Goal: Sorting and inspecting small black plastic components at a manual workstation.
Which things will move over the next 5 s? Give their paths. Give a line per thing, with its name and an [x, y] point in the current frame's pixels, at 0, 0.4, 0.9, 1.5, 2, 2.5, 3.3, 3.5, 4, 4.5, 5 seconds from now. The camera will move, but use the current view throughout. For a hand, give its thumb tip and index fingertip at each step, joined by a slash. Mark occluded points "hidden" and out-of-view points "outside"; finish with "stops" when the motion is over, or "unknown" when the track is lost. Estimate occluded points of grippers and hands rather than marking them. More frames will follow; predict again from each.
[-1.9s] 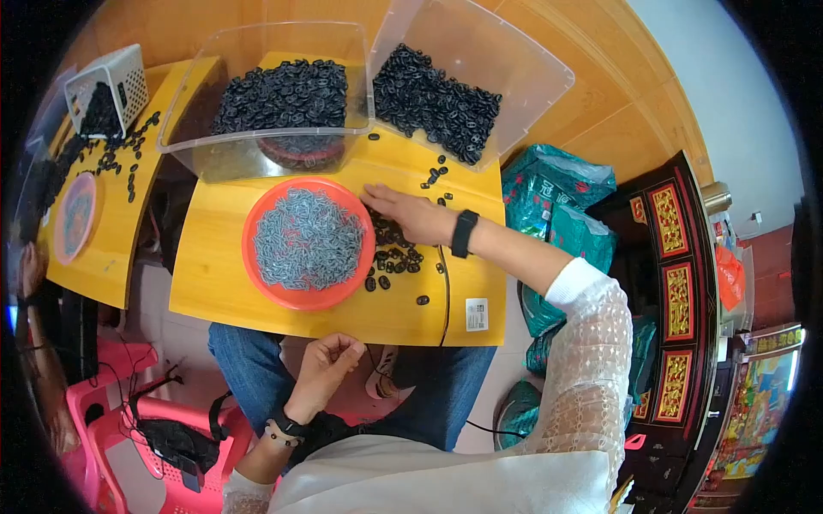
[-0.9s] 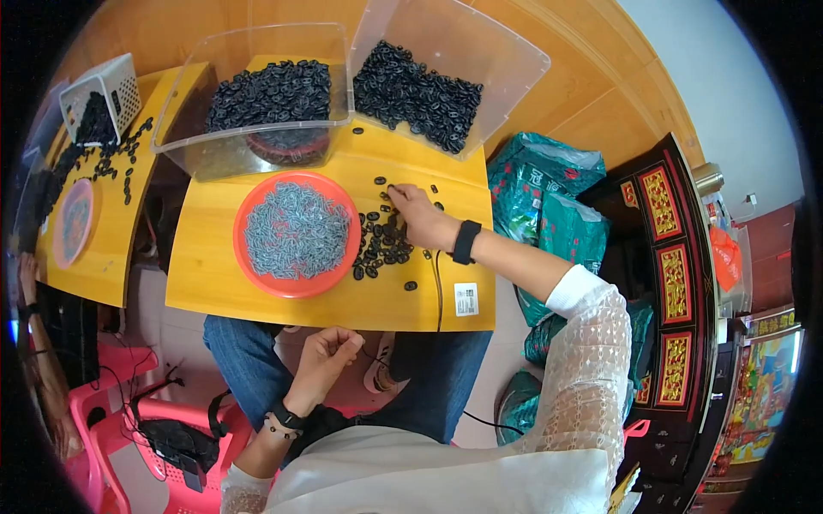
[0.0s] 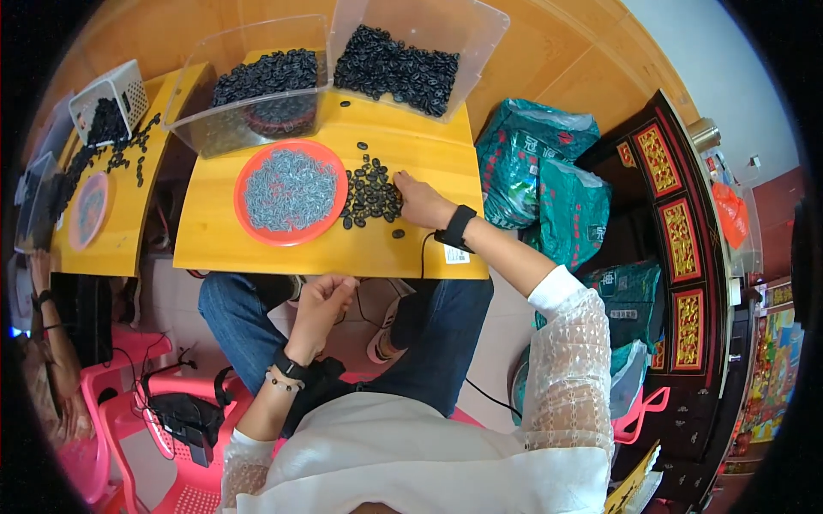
left hand: [351, 281]/[357, 287] [347, 259]/[359, 272] [369, 281]/[372, 299] [376, 267]/[379, 269] [390, 270]/[397, 276] [375, 271]/[380, 274] [371, 280]/[374, 284] [363, 274]/[365, 276] [389, 289]/[390, 291] [395, 294]/[395, 298] [399, 296]/[396, 298]
right hand: [405, 200]/[395, 180] [395, 208]/[392, 202] [380, 290]/[378, 286] [409, 275]/[408, 275] [413, 270]/[413, 267] [419, 231]/[416, 230] [421, 199]/[422, 198] [416, 210]/[419, 204] [412, 291]/[406, 280] [415, 292]/[412, 284] [412, 296]/[409, 289]

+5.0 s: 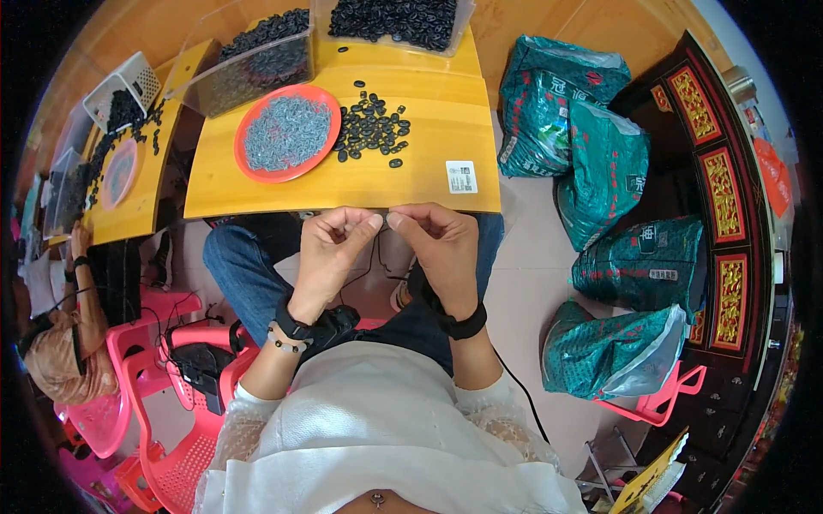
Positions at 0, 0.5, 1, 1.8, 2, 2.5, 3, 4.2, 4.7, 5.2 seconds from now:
black oval plastic shell: [395, 163] [395, 163] [395, 163] [395, 163] [395, 163] [393, 167] [402, 192] [410, 210] [406, 208] [392, 206]
small black plastic insert: [388, 218] [392, 218] [392, 216] [404, 210] [426, 199] [439, 195] [428, 199] [420, 198] [416, 198] [421, 204]
tiny metal spring: [383, 218] [386, 219] [387, 217] [398, 210] [402, 210] [410, 207] [420, 205] hidden hidden [412, 209]
left hand: [380, 221]/[379, 225] [380, 221]/[383, 227] [377, 220]/[383, 220] [387, 211]/[395, 214] [387, 196]/[390, 193] [392, 173]/[389, 165] [392, 194]/[398, 189] [401, 208]/[407, 198] [395, 211]/[405, 201] [386, 213]/[392, 196]
right hand: [396, 221]/[394, 215] [398, 221]/[397, 215] [401, 217]/[399, 213] [412, 209]/[410, 206] [434, 201]/[430, 197] [447, 198]/[444, 192] [439, 201]/[436, 194] [431, 201]/[425, 194] [429, 202]/[419, 194] [429, 206]/[427, 203]

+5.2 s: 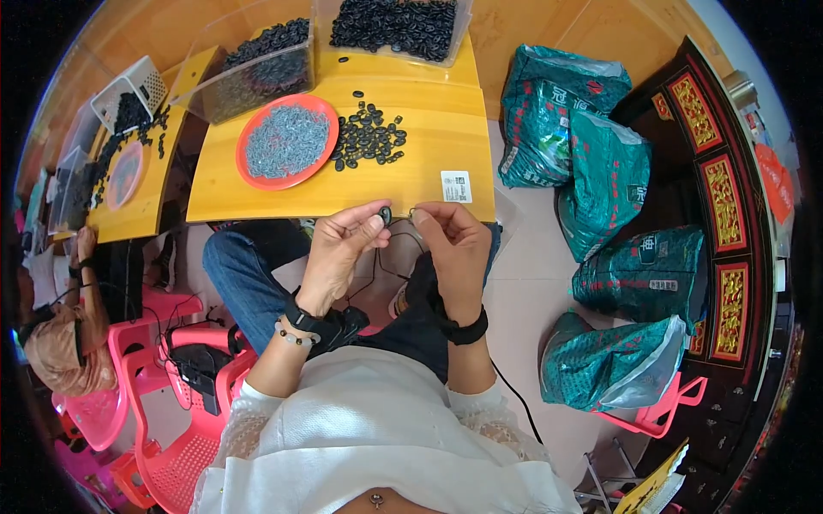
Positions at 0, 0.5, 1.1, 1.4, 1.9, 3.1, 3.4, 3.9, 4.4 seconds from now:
black oval plastic shell: [385, 215] [387, 218] [384, 222] [383, 228] [385, 244] [366, 216] hidden hidden hidden
small black plastic insert: [413, 213] [406, 216] [399, 224] [392, 232] hidden hidden hidden hidden hidden
left hand: [379, 222]/[385, 205] [381, 224]/[386, 206] [380, 228]/[386, 210] [379, 234]/[383, 214] [382, 247]/[375, 201] [359, 216]/[370, 200] [261, 85]/[278, 76] [304, 152]/[321, 139] [350, 224]/[360, 217]
right hand: [420, 216]/[419, 212] [414, 219]/[414, 214] [410, 221]/[410, 218] [399, 229]/[397, 222] [396, 248]/[374, 225] [400, 221]/[387, 212] [441, 212]/[426, 210] [411, 182]/[413, 181] [403, 163]/[402, 157]

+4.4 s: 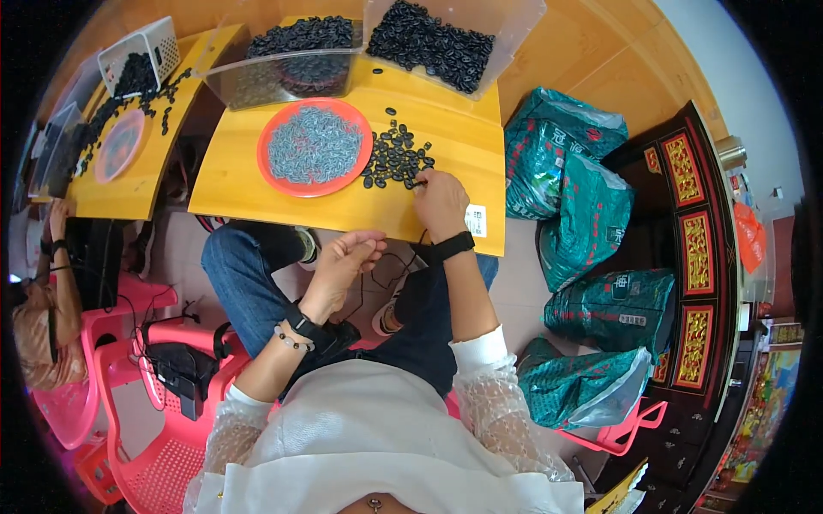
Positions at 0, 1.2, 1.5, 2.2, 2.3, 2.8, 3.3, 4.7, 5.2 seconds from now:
small black plastic insert: [419, 181] hidden hidden [423, 211] [412, 206] [396, 204] [399, 213] [424, 226] [434, 229]
tiny metal spring: hidden hidden hidden [300, 157] [312, 158] [382, 202] [390, 213] hidden hidden
left hand: [373, 243]/[382, 237] [340, 195]/[339, 188] [298, 177]/[286, 172] [303, 158]/[298, 164] [311, 159]/[314, 163] [379, 202]/[377, 214] [385, 212]/[380, 223] [374, 214]/[370, 195] [379, 198]/[375, 187]
right hand: [424, 188]/[423, 181] [421, 224]/[414, 223] [426, 222]/[415, 230] [428, 214]/[423, 209] [418, 209]/[413, 204] [402, 207]/[397, 203] [405, 216]/[403, 211] [431, 229]/[427, 225] [441, 233]/[437, 229]

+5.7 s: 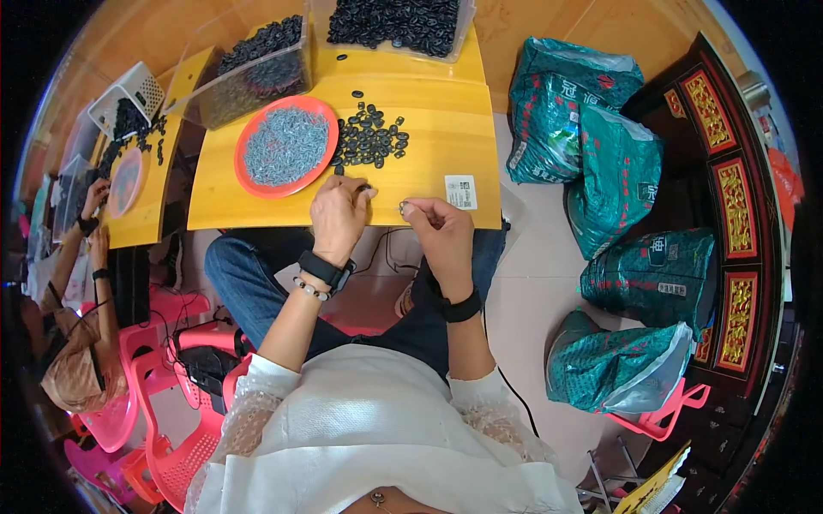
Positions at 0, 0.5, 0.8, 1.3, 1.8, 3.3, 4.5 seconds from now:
small black plastic insert: [403, 208] [399, 205] [396, 203] [396, 208] [404, 214] [399, 223] [389, 242]
black oval plastic shell: [365, 189] [367, 191] [368, 206] [365, 209] [358, 199] [376, 229] [379, 248]
left hand: [368, 193]/[362, 182] [371, 204]/[367, 180] [377, 219]/[374, 193] [371, 221]/[370, 193] [372, 207]/[350, 195] [381, 244]/[376, 214] [378, 258]/[382, 232]
right hand: [410, 209]/[408, 207] [406, 208]/[404, 203] [402, 207]/[402, 201] [403, 213]/[401, 205] [410, 217]/[408, 210] [407, 223]/[406, 220] [400, 240]/[392, 240]

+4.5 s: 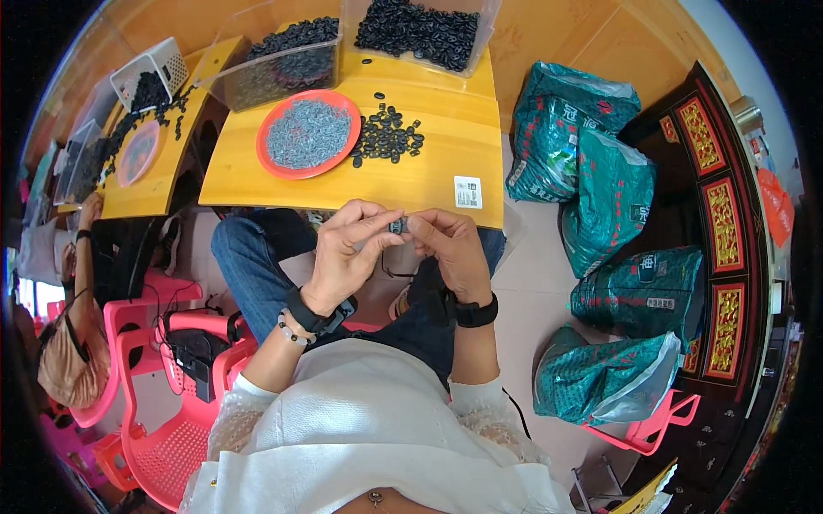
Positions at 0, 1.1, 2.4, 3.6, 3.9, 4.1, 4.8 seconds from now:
left hand: [391, 240]/[398, 215] [390, 248]/[399, 225] [270, 49]/[283, 48] [370, 233]/[384, 229] [367, 235]/[377, 229] [364, 235]/[375, 230] [349, 214]/[361, 217]
right hand: [415, 222]/[406, 224] [413, 237]/[395, 245] [418, 215]/[403, 218] [385, 155]/[384, 152] [385, 156]/[385, 154] [382, 159]/[386, 157] [374, 231]/[375, 223]

